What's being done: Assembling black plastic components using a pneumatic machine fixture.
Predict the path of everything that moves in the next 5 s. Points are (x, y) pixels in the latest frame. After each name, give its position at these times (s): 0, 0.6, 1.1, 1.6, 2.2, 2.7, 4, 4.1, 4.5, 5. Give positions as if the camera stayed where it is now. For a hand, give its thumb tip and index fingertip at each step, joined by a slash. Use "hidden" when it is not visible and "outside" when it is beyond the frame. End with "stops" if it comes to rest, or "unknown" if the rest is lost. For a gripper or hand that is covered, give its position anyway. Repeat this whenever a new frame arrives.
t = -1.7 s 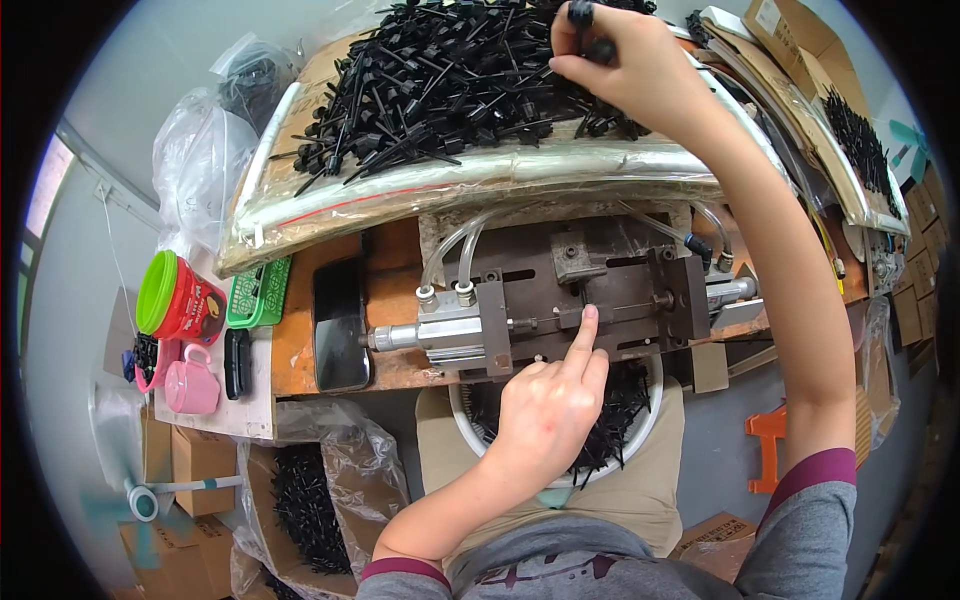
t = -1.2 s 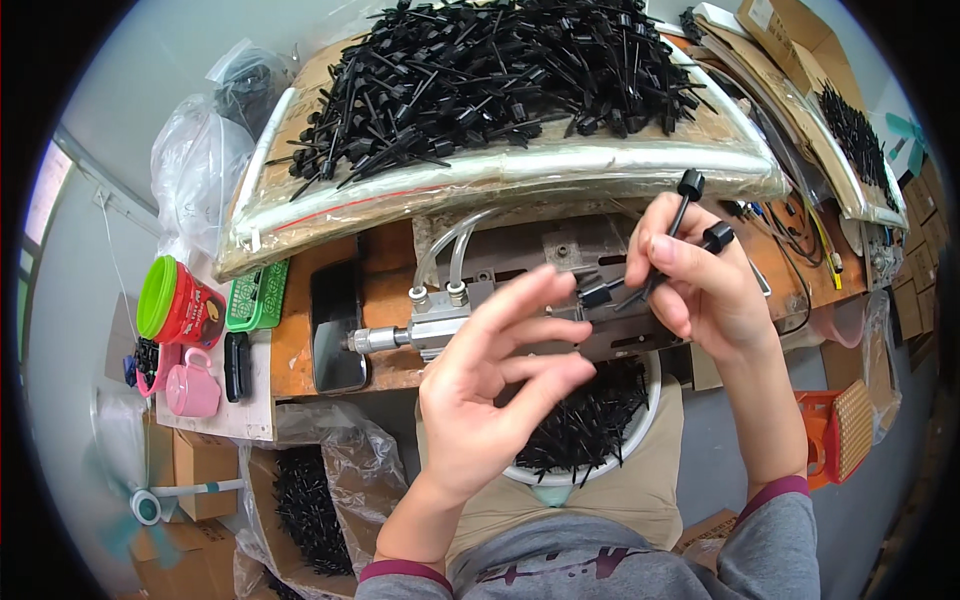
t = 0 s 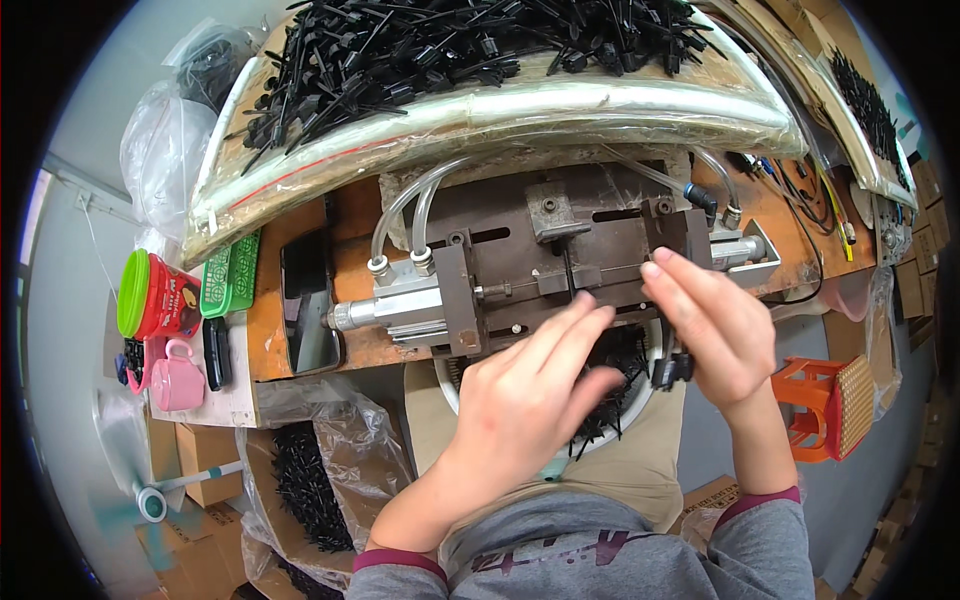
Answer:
black plastic stem with cap: (665, 354) (570, 262) (572, 288) hidden hidden hidden hidden hidden hidden hidden
black plastic stem with cap: (682, 357) (692, 305) (618, 285) (568, 263) hidden hidden hidden hidden hidden hidden
black plastic stem with cap: hidden hidden hidden hidden (519, 225) (569, 260) hidden hidden hidden hidden
black plastic stem with cap: hidden hidden hidden hidden hidden (486, 30) (569, 262) (563, 264) (572, 293) hidden
black plastic stem with cap: hidden hidden hidden hidden hidden hidden (744, 312) (747, 307) (631, 333) (563, 263)
left hand: (604, 384)/(603, 325) (581, 362)/(581, 333) (501, 131)/(504, 103) (470, 56)/(456, 52) (539, 307)/(519, 252) (579, 358)/(577, 331) (567, 360)/(574, 331) (564, 362)/(569, 334) (542, 125)/(527, 92) (543, 2)/outside
right hand: (662, 311)/(657, 267) (640, 345)/(673, 223) (622, 361)/(626, 338) (593, 355)/(592, 341) (452, 26)/(420, 1) (536, 16)/(543, 12) (681, 407)/(696, 196) (710, 404)/(708, 208) (624, 361)/(634, 339) (583, 356)/(591, 343)

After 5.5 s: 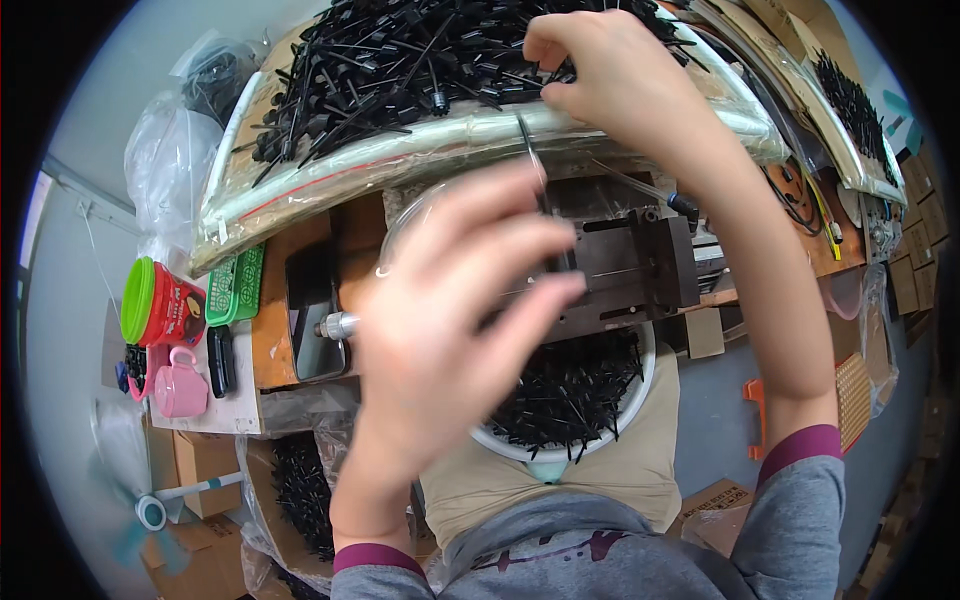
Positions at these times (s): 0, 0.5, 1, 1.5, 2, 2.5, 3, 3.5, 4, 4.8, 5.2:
black plastic stem with cap: (535, 172) (556, 268) (560, 297) hidden hidden hidden hidden hidden hidden hidden hidden
black plastic stem with cap: hidden (480, 247) (480, 247) (480, 247) (549, 240) (509, 214) (439, 173) (537, 268) (555, 265) hidden hidden
black plastic stem with cap: hidden (556, 67) (582, 286) (557, 272) hidden hidden hidden hidden hidden hidden hidden
black plastic stem with cap: hidden hidden (624, 376) (679, 297) (619, 313) (570, 306) (556, 274) hidden hidden hidden hidden
black plastic stem with cap: hidden hidden hidden hidden hidden hidden hidden hidden (581, 129) (555, 269) hidden
black plastic stem with cap: hidden hidden hidden hidden hidden hidden hidden hidden hidden (411, 28) (467, 111)
left hand: (548, 282)/(550, 229) (566, 363)/(565, 338) (586, 367)/(583, 329) (570, 362)/(566, 334) (488, 224)/(497, 215) (485, 232)/(481, 230) (483, 237)/(463, 140) (567, 362)/(560, 331) (572, 364)/(568, 336) (413, 42)/(393, 40) (276, 61)/(285, 40)
right hand: (554, 78)/(545, 67) (588, 103)/(566, 73) (605, 338)/(589, 292) (640, 342)/(652, 252) (620, 371)/(625, 345) (593, 379)/(589, 360) (583, 360)/(578, 343) (527, 64)/(515, 32) (591, 187)/(585, 149) (582, 358)/(579, 342) (414, 70)/(426, 34)

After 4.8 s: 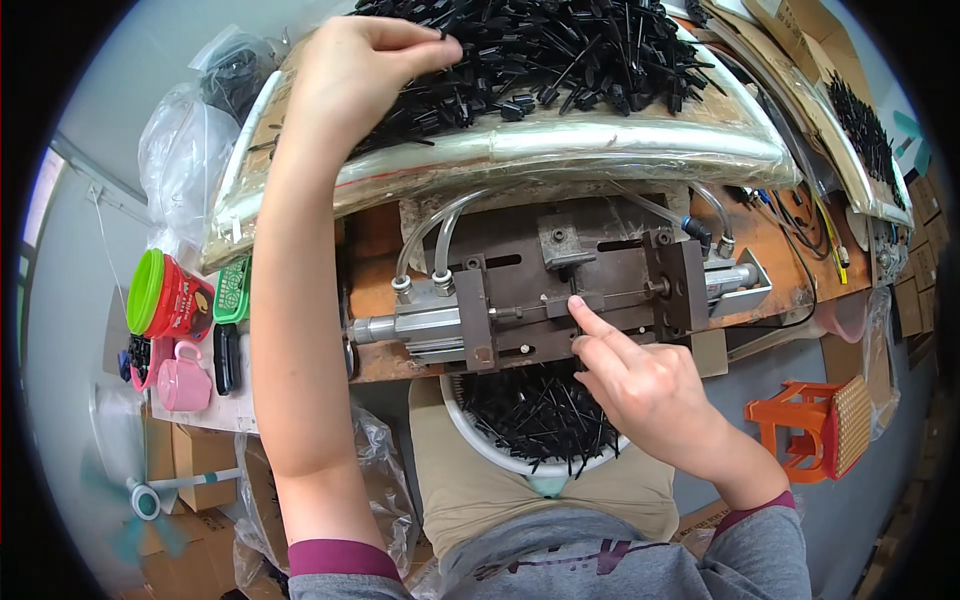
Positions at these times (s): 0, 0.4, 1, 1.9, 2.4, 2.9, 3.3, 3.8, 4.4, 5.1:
black plastic stem with cap: (446, 37) (498, 125) (575, 293) (575, 284) hidden hidden hidden hidden hidden hidden
black plastic stem with cap: hidden hidden hidden (556, 27) (558, 302) (574, 301) (573, 300) hidden hidden hidden
black plastic stem with cap: hidden hidden hidden hidden hidden (669, 327) (639, 371) (572, 298) (576, 306) hidden
black plastic stem with cap: hidden hidden hidden hidden hidden (648, 288) (640, 316) (704, 311) (646, 294) (575, 286)
left hand: (447, 51)/(425, 48) (320, 60)/(328, 39) (576, 397)/(581, 359) (585, 376)/(581, 353) (575, 338)/(558, 272) (580, 390)/(579, 365) (595, 395)/(600, 351) (584, 391)/(586, 363) (615, 386)/(623, 346) (582, 376)/(581, 354)
right hand: (594, 375)/(592, 359) (446, 79)/(460, 44) (539, 60)/(533, 42) (560, 46)/(564, 33) (620, 308)/(597, 256) (677, 305)/(668, 266) (674, 336)/(666, 295) (686, 321)/(682, 304) (627, 319)/(618, 312) (531, 68)/(541, 50)

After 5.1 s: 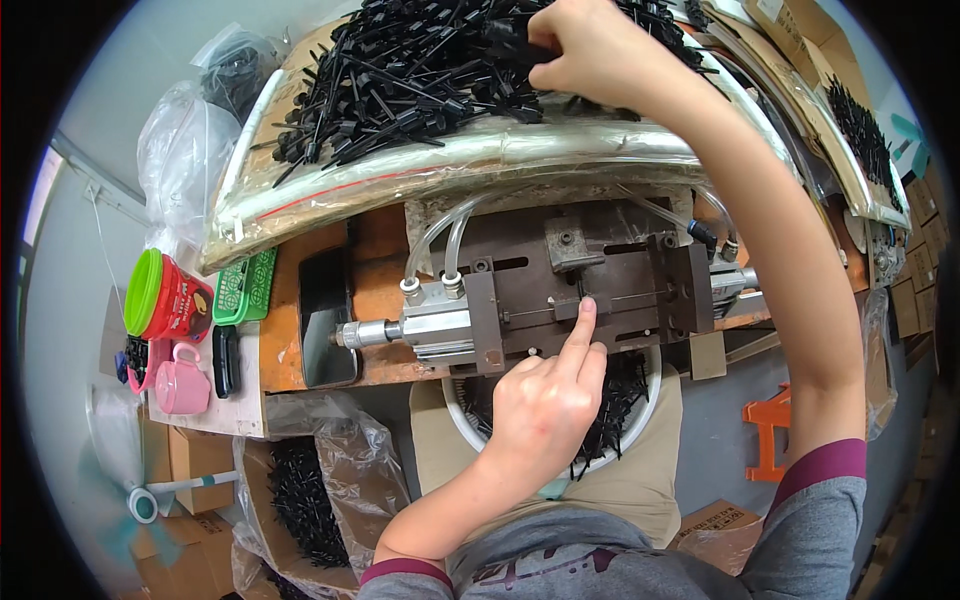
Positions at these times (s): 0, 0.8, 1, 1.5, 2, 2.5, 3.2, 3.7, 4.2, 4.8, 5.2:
black plastic stem with cap: hidden (619, 328) (591, 329) (583, 293) hidden hidden hidden hidden hidden hidden hidden
black plastic stem with cap: hidden (615, 282) (662, 249) (656, 340) (597, 335) (583, 296) hidden hidden hidden hidden hidden
black plastic stem with cap: hidden (661, 207) (711, 207) (714, 271) (747, 260) (672, 362) (583, 292) (582, 317) hidden hidden hidden
black plastic stem with cap: hidden (685, 197) (742, 216) (741, 282) (773, 273) (685, 387) (695, 347) (609, 315) (577, 292) hidden hidden
black plastic stem with cap: hidden hidden hidden hidden hidden hidden hidden hidden (602, 117) (557, 253) (581, 291)
left hand: (588, 378)/(588, 356) (605, 402)/(605, 339) (598, 408)/(601, 377) (600, 384)/(600, 346) (610, 420)/(608, 384) (610, 390)/(606, 352) (595, 380)/(592, 353) (582, 141)/(580, 121) (559, 106)/(566, 92) (577, 343)/(575, 299) (589, 380)/(588, 358)
right hand: (541, 70)/(550, 52) (643, 234)/(629, 220) (691, 227)/(675, 210) (688, 294)/(675, 287) (722, 264)/(704, 242) (674, 352)/(674, 322) (649, 397)/(682, 324) (616, 383)/(622, 365) (588, 379)/(592, 361) (549, 105)/(555, 76) (531, 108)/(521, 94)

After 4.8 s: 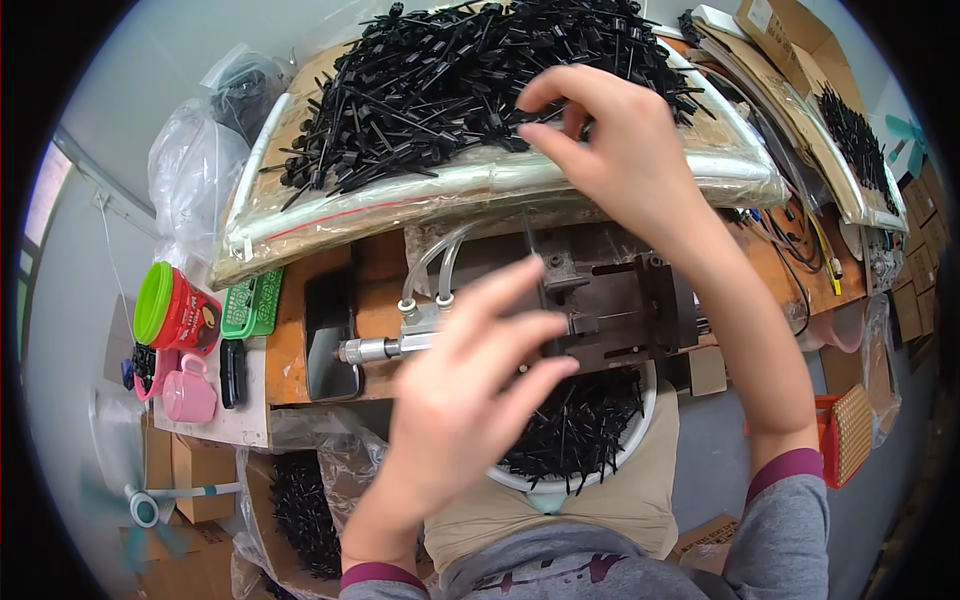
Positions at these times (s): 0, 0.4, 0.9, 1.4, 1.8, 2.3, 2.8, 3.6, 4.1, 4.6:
black plastic stem with cap: (537, 277) (568, 312) (567, 310) hidden hidden hidden hidden hidden hidden hidden
black plastic stem with cap: hidden hidden (567, 99) (585, 156) (507, 153) (631, 390) (630, 411) (567, 315) (569, 336) hidden
black plastic stem with cap: hidden hidden hidden hidden hidden hidden (586, 403) (507, 369) (568, 424) (587, 362)
black plastic stem with cap: hidden hidden hidden hidden hidden hidden (529, 378) (486, 387) (550, 397) (555, 389)
black plastic stem with cap: hidden hidden hidden hidden hidden hidden (509, 414) (464, 431) (524, 445) (531, 433)
left hand: (558, 361)/(554, 320) (577, 396)/(575, 375) (574, 394)/(571, 374) (576, 207)/(597, 185) (527, 163)/(584, 169) (581, 419)/(589, 401) (567, 412)/(557, 352) (513, 408)/(541, 396) (565, 416)/(583, 411) (552, 401)/(571, 383)
right hand: (530, 137)/(536, 108) (517, 138)/(508, 124) (587, 114)/(571, 98) (603, 152)/(583, 132) (582, 236)/(562, 196) (656, 371)/(628, 370) (685, 418)/(650, 394) (580, 398)/(582, 379) (598, 446)/(583, 411) (593, 425)/(592, 398)

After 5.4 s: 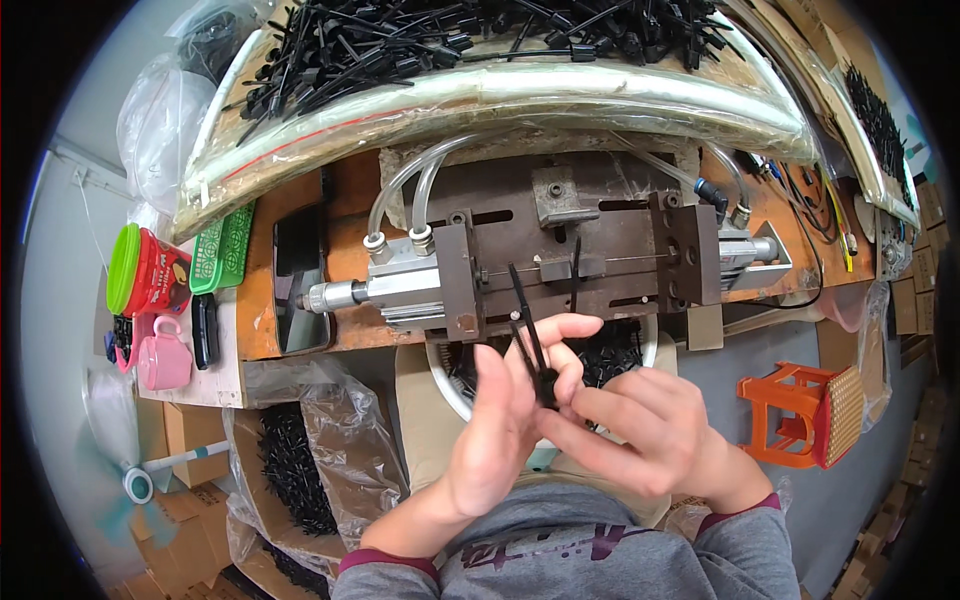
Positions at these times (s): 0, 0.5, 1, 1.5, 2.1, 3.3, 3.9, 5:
black plastic stem with cap: (528, 322) (572, 253) hidden hidden hidden hidden hidden hidden
black plastic stem with cap: (526, 360) (537, 340) (562, 267) (577, 247) hidden hidden hidden hidden
black plastic stem with cap: hidden hidden (589, 37) (595, 10) (573, 261) hidden hidden hidden
black plastic stem with cap: hidden hidden hidden hidden hidden (576, 245) (578, 282) hidden
black plastic stem with cap: hidden hidden hidden hidden hidden hidden outside (575, 251)
black plastic stem with cap: hidden hidden hidden hidden hidden hidden outside (702, 345)
left hand: (450, 327)/(582, 323) (551, 404)/(536, 294) (576, 373)/(572, 341) (577, 348)/(571, 331) (616, 61)/(568, 40) (581, 348)/(577, 326) (596, 368)/(592, 328) (579, 351)/(576, 322)
right hand: (580, 432)/(565, 415) (589, 355)/(588, 332) (572, 56)/(583, 25) (606, 34)/(613, 30) (597, 356)/(596, 336) (447, 24)/(453, 9) outside (674, 298)/(678, 256)

